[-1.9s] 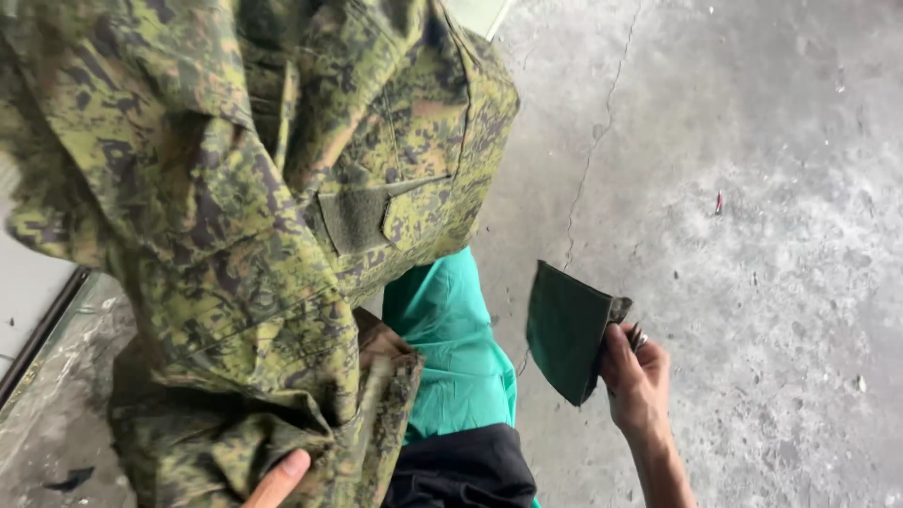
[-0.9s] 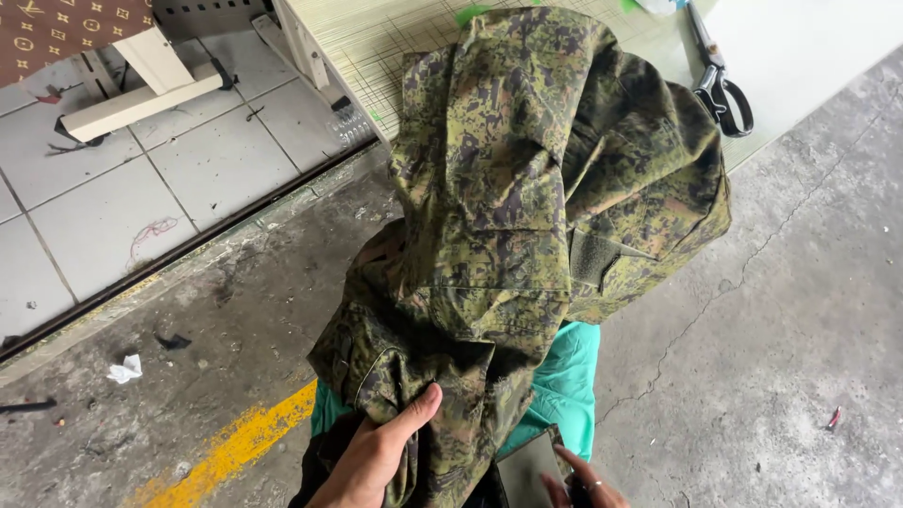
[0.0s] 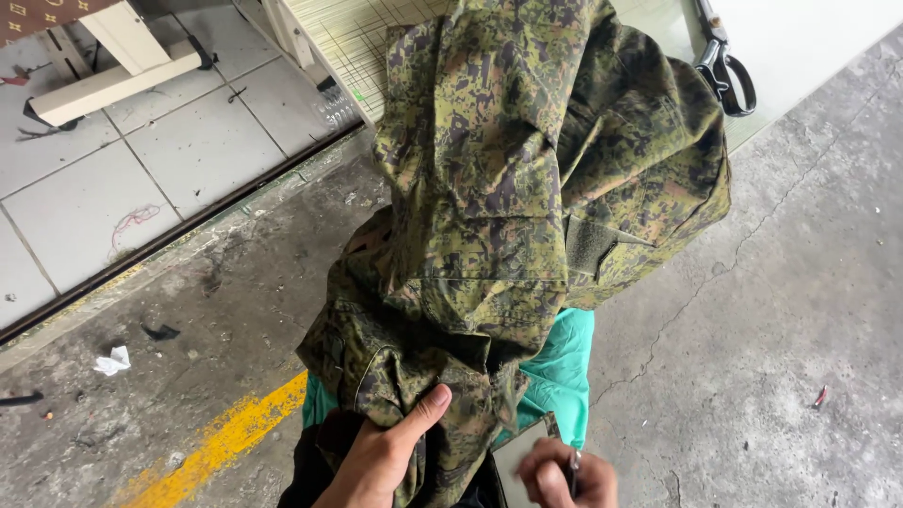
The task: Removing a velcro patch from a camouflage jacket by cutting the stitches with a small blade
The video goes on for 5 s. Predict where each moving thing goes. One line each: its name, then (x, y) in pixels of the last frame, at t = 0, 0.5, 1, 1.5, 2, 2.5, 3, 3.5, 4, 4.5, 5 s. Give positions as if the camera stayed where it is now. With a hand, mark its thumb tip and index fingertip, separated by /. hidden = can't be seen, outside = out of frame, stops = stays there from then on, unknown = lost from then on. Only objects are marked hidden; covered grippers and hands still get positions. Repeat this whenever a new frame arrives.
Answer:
camouflage jacket: (501, 226) (500, 229) (488, 235) (491, 243) (497, 247) (499, 249) (499, 253) (500, 247) (517, 241) (523, 237) (533, 236)
long narrow velcro strip: hidden (541, 377) (569, 394) (523, 398) hidden hidden hidden hidden hidden (567, 362) (589, 369)
small black-handled blade: (574, 473) (540, 465) (591, 437) (554, 435) (513, 398) (515, 394) (515, 394) (549, 408) (581, 396) (606, 443) (598, 427)
left hand: (456, 384)/(421, 352) (487, 420)/(443, 354) (494, 411)/(479, 382) (464, 423)/(484, 396) (475, 424)/(490, 397) (477, 424)/(492, 397) (478, 425)/(492, 398) (491, 404)/(491, 376) (533, 402)/(502, 364) (541, 397)/(492, 358) (559, 394)/(523, 360)
right hand: (556, 425)/(525, 419) (539, 394)/(539, 394) (558, 413)/(566, 437) (529, 423)/(535, 408) (506, 396)/(514, 397) (509, 393)/(519, 398) (507, 391)/(520, 400) (508, 414)/(525, 370) (557, 381)/(557, 374) (594, 431)/(582, 398) (588, 409)/(586, 373)

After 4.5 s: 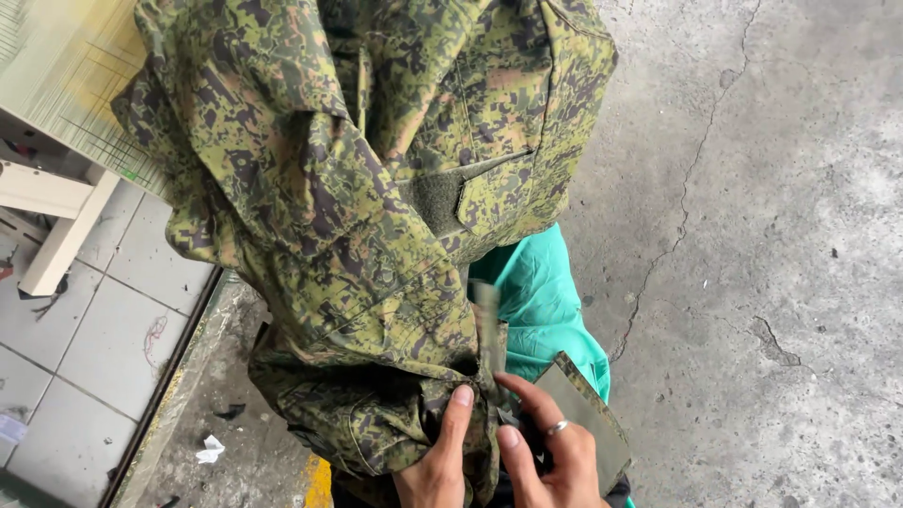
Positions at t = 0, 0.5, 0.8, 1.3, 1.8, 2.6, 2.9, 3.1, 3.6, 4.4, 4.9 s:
camouflage jacket: (374, 226) (370, 226) (370, 219) (367, 229) (372, 221) (367, 206) (356, 197) stops
long narrow velcro strip: (488, 332) (485, 348) (487, 342) (483, 357) (523, 421) (501, 277) (510, 299) (505, 274) (497, 264) stops
small black-handled blade: (525, 428) (512, 412) (515, 408) (524, 383) (497, 495) (518, 300) (489, 334) (490, 329) (492, 336) stops
left hand: (463, 390)/(408, 365) (466, 388)/(427, 361) (467, 387)/(434, 361) (458, 379)/(437, 352) (458, 419)/(462, 377) (466, 367)/(460, 335) (463, 352)/(450, 324) (464, 345)/(441, 320) (482, 362)/(457, 333) (456, 321)/(431, 307) (453, 318)/(433, 307)
right hand: (501, 423)/(491, 381) (490, 398)/(488, 351) (491, 396)/(485, 355) (496, 395)/(493, 369) (497, 476)/(483, 426) (484, 296)/(485, 289) (477, 339)/(487, 340) (473, 332)/(486, 333) (481, 331)/(481, 347) (477, 329)/(485, 347) (477, 333)/(488, 352)

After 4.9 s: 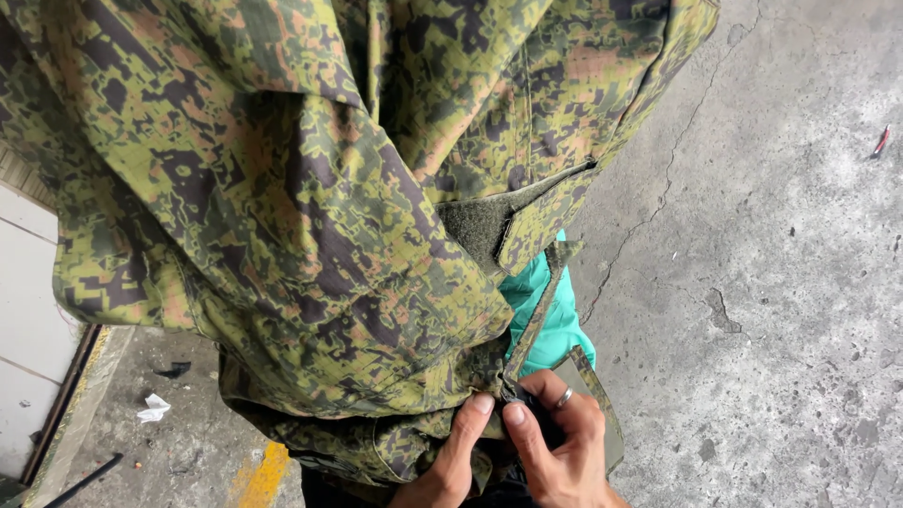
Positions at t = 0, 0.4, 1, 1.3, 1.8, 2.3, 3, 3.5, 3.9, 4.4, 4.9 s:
camouflage jacket: (353, 219) (355, 208) (371, 212) (368, 207) (368, 203) (370, 206) (374, 213) (375, 228) (366, 217) (370, 220) (370, 226)
long narrow velcro strip: (538, 310) (554, 338) (545, 371) (543, 372) (540, 368) (538, 360) (529, 353) (535, 367) (539, 378) (549, 378) (536, 373)
small black-handled blade: (531, 408) (583, 439) (564, 404) (565, 396) (525, 409) (518, 404) (516, 400) (554, 451) (572, 402) (527, 420) (518, 420)
left hand: (484, 392)/(455, 369) (482, 402)/(454, 367) (491, 393)/(434, 342) (488, 417)/(490, 384) (481, 423)/(491, 383) (482, 428)/(496, 385) (483, 432)/(497, 389) (487, 420)/(485, 398) (502, 431)/(495, 393) (500, 432)/(500, 405) (500, 428)/(493, 402)
right hand: (510, 405)/(515, 417) (532, 430)/(559, 432) (522, 384)/(520, 397) (525, 374)/(522, 391) (520, 414)/(532, 401) (518, 410)/(536, 406) (515, 408)/(537, 407) (521, 429)/(517, 419) (524, 387)/(529, 387) (527, 426)/(545, 427) (516, 426)/(541, 430)

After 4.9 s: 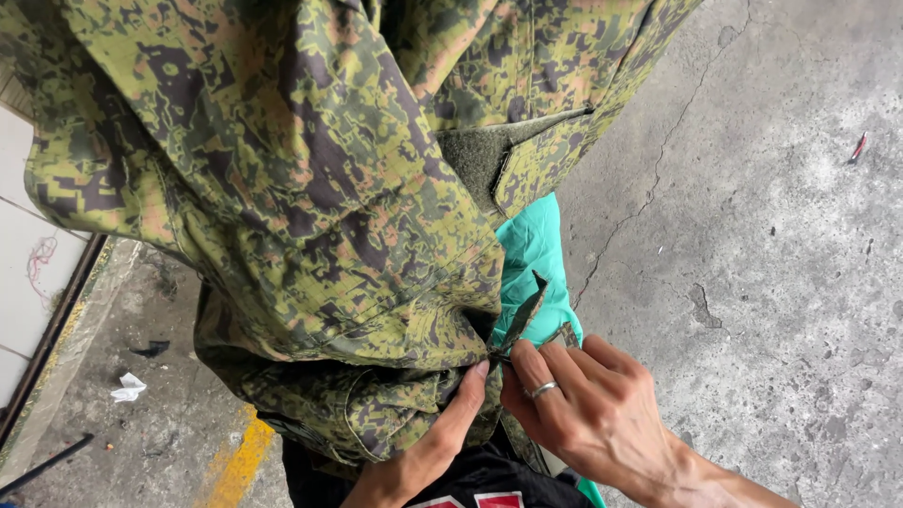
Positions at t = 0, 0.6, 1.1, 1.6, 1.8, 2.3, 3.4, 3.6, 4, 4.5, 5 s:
camouflage jacket: (360, 169) (365, 168) (367, 158) (397, 184) (388, 172) (378, 146) (384, 163) (382, 166) (370, 184) stops
long narrow velcro strip: (522, 315) (506, 310) (517, 331) (595, 419) (613, 414) (549, 394) (483, 406) (472, 405) (414, 395) (460, 342) (507, 365)
small black-handled blade: (502, 360) (532, 376) (548, 376) (565, 489) (552, 503) hidden (526, 419) (529, 425) (545, 459) (541, 398) (520, 468)
left hand: (484, 378)/(478, 351) (450, 385)/(464, 343) (457, 416)/(420, 359) (374, 472)/(363, 442) (415, 482)/(402, 443) (479, 471)/(448, 378) (460, 474)/(466, 406) (494, 426)/(484, 403) (455, 479)/(464, 436) (456, 471)/(450, 421) (459, 443)/(418, 396)
right hand: (500, 365)/(525, 370) (493, 381)/(497, 328) (499, 374)/(510, 381) (516, 435)/(525, 435) (528, 447)/(529, 432) (597, 415)/(581, 390) (520, 426)/(506, 429) unknown

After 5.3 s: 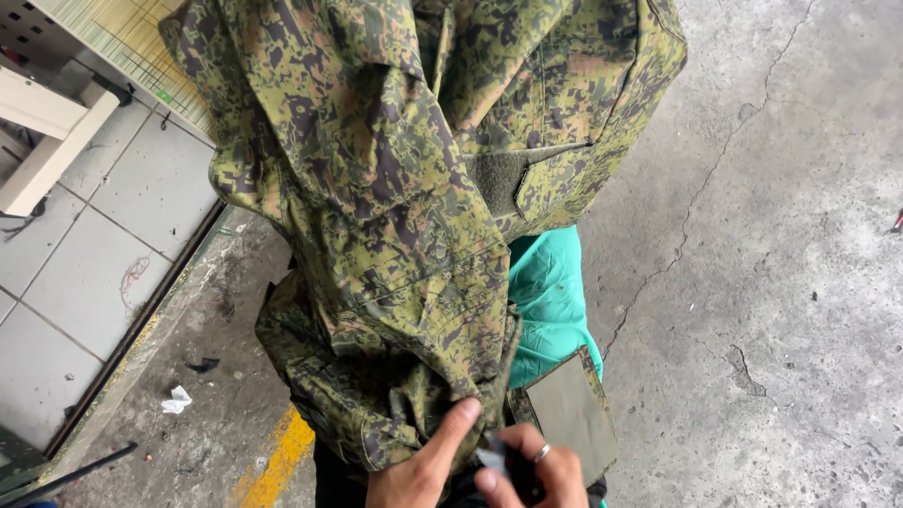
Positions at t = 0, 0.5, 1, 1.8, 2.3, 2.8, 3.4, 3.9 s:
long narrow velcro strip: (508, 360) (507, 326) (510, 325) (497, 362) (528, 394) (643, 352) (493, 483) (493, 483)
small black-handled blade: (506, 464) (507, 419) (507, 419) (524, 420) (554, 404) (684, 382) (519, 462) (474, 448)
left hand: (471, 405)/(421, 373) (480, 412)/(434, 381) (476, 418)/(457, 393) (478, 416)/(449, 390) (476, 414)/(434, 378) (413, 440)/(418, 399) (439, 496)/(422, 413) (416, 490)/(407, 406)
right hand: (484, 460)/(491, 446) (488, 419)/(490, 418) (491, 420)/(491, 428) (498, 404)/(502, 428) (511, 403)/(502, 370) (609, 385)/(599, 392) (501, 472)/(498, 445) (447, 460)/(464, 427)

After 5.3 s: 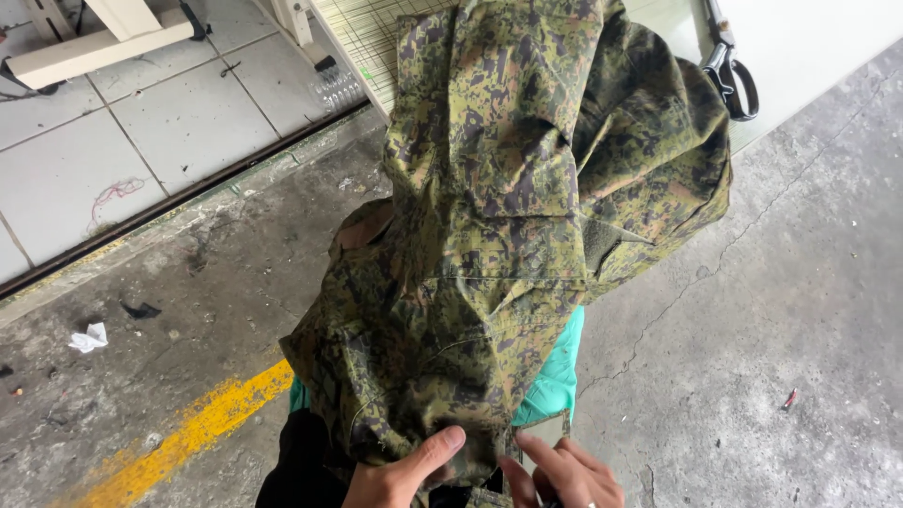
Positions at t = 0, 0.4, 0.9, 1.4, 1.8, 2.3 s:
camouflage jacket: (515, 226) (518, 235) (514, 232) (492, 233) (507, 236) (501, 258)
small black-handled blade: (543, 490) (552, 494) (564, 500) (577, 506) (551, 480) outside
left hand: (456, 499)/(460, 433) (450, 483)/(442, 416) outside/(415, 434) outside/(380, 443) (384, 457)/(348, 420) (411, 506)/(363, 445)
right hand: (509, 454)/(527, 447) (539, 489)/outside (500, 450)/(516, 436) (535, 460)/(541, 432) (526, 432)/(523, 446) (421, 499)/(417, 477)

